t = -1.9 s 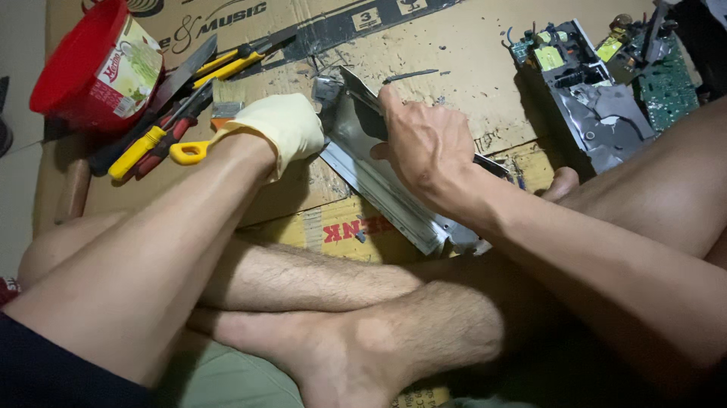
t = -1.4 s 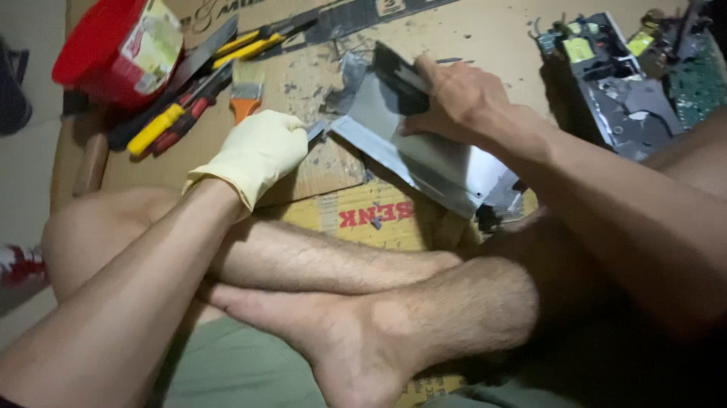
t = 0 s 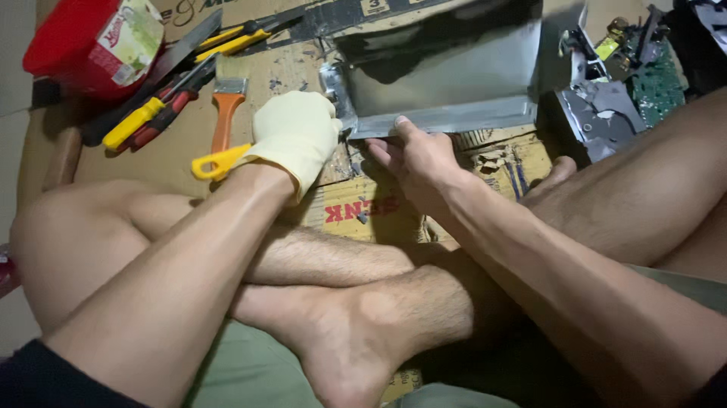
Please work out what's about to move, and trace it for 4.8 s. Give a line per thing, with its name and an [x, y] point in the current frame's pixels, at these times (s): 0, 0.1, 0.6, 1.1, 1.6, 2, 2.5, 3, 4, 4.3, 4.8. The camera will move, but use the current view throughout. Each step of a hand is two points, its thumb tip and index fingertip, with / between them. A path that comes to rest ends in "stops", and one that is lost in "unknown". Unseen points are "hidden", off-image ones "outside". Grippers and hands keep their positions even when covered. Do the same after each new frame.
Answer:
bent gray sheet-metal casing: [437, 77] [436, 84] [405, 92] [405, 91] stops
yellow-handled knife with hanging hole: [250, 154] [249, 150] [227, 169] [231, 179] [229, 182] [233, 183] [233, 182] [232, 178] [222, 176] [224, 175] [223, 170]
left hand: [333, 131]/[328, 138] [332, 130]/[330, 139] [310, 148]/[312, 156] [316, 151]/[314, 166] [319, 147]/[312, 162] [318, 146]/[309, 158] [320, 145]/[309, 157] [318, 146]/[308, 157] [311, 148]/[300, 156] [313, 147]/[302, 155] [320, 152]/[308, 160]
right hand: [398, 122]/[399, 140] [398, 128]/[391, 139] [387, 133]/[380, 146] stops

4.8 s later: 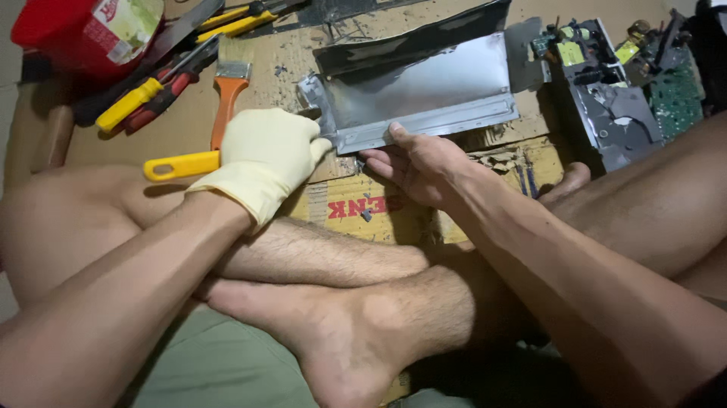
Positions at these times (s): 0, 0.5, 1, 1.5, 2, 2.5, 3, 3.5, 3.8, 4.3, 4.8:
yellow-handled knife with hanging hole: [223, 161] [225, 173] [227, 170] [227, 181] [224, 182] [233, 170] [230, 162] [221, 149] [222, 150] [224, 151] [225, 161]

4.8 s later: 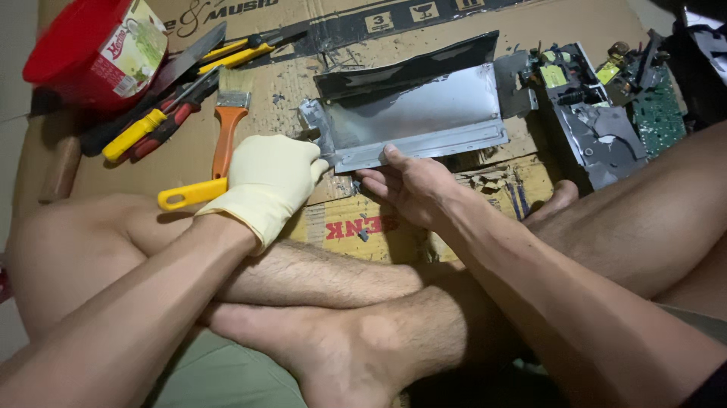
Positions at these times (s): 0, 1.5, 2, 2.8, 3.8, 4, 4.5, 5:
bent gray sheet-metal casing: [409, 104] [403, 100] [402, 104] [404, 102] [417, 102] [411, 93] [400, 96] [395, 95]
yellow-handled knife with hanging hole: [228, 186] [202, 205] [230, 209] [226, 210] [210, 166] stops
dark-handled screwdriver: [309, 134] [309, 134] [309, 134] [309, 134] [309, 134] [272, 166] [311, 189] [324, 185]
left hand: [321, 164]/[313, 173] [306, 164]/[300, 177] [334, 185]/[329, 195] [322, 192]/[313, 208] [265, 157]/[255, 158] [266, 172]/[255, 179] [308, 196]/[329, 187] [318, 195]/[320, 200]
right hand: [388, 152]/[384, 164] [404, 159]/[425, 122] [402, 154]/[440, 122] [402, 151]/[442, 122] [408, 152]/[447, 130] [402, 149]/[449, 123] [400, 147]/[443, 116] [398, 147]/[439, 112]

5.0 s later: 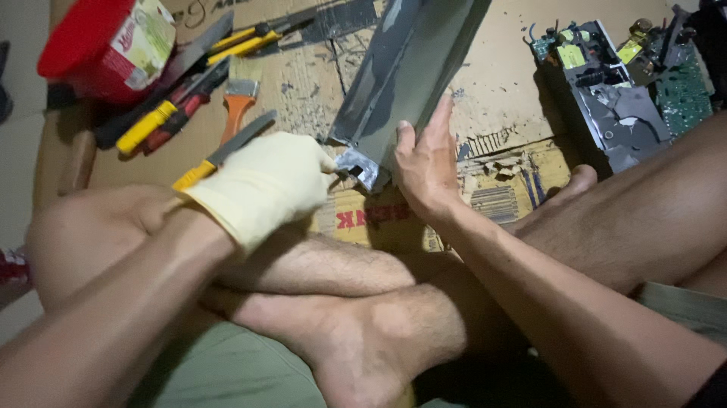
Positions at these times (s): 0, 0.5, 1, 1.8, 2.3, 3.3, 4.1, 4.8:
right hand: [407, 135]/[449, 98] [409, 137]/[449, 99] [402, 137]/[430, 95] [409, 141]/[447, 108] [406, 133]/[448, 100] [409, 138]/[445, 99] stops

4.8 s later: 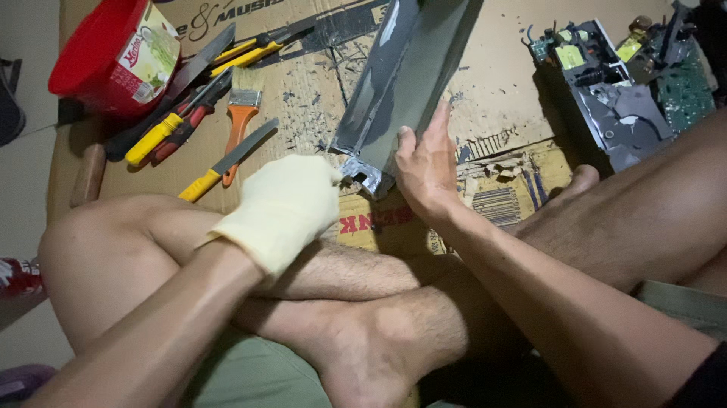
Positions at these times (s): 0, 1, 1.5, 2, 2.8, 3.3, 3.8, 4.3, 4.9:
bent gray sheet-metal casing: [402, 88] [401, 89] [389, 89] [388, 88] [421, 117] [429, 183] [437, 182] [450, 167] [452, 158]
dark-handled screwdriver: [340, 182] [339, 195] [338, 185] [331, 182] [320, 160] [322, 169] [329, 174] [354, 167] [345, 176]
left hand: [327, 192]/[328, 197] [330, 201]/[342, 199] [328, 198]/[343, 201] [334, 186]/[343, 190] [347, 172]/[340, 170] [340, 187]/[337, 183] [332, 183]/[328, 183] [351, 178]/[359, 178] [342, 195]/[351, 179]
right hand: [404, 139]/[442, 105] [405, 138]/[437, 104] [406, 156]/[427, 116] [403, 131]/[395, 115] [387, 144]/[386, 175] [378, 146]/[387, 128] [369, 167]/[401, 154] [420, 138]/[438, 121] [380, 175]/[375, 133]

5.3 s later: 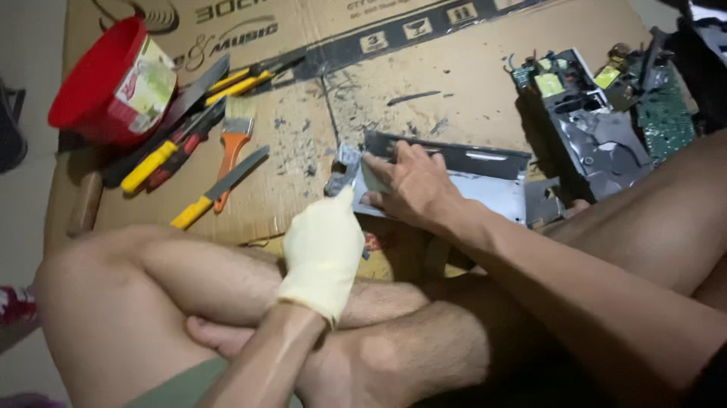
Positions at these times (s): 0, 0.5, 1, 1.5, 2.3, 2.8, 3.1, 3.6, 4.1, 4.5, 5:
dark-handled screwdriver: [351, 188] [358, 168] [350, 179] [349, 172] [332, 172] [337, 171] [340, 162] stops
left hand: [352, 199]/[351, 207] [347, 193]/[355, 206] [347, 190]/[350, 207] [346, 188]/[351, 184] [327, 220]/[325, 191] [331, 193]/[340, 176] [352, 196]/[361, 181] stops
right hand: [367, 201]/[366, 159] [372, 199]/[367, 156] [368, 201]/[366, 159] [369, 201]/[363, 160] [370, 194]/[367, 158] [379, 189]/[360, 158] [372, 193]/[350, 157] stops

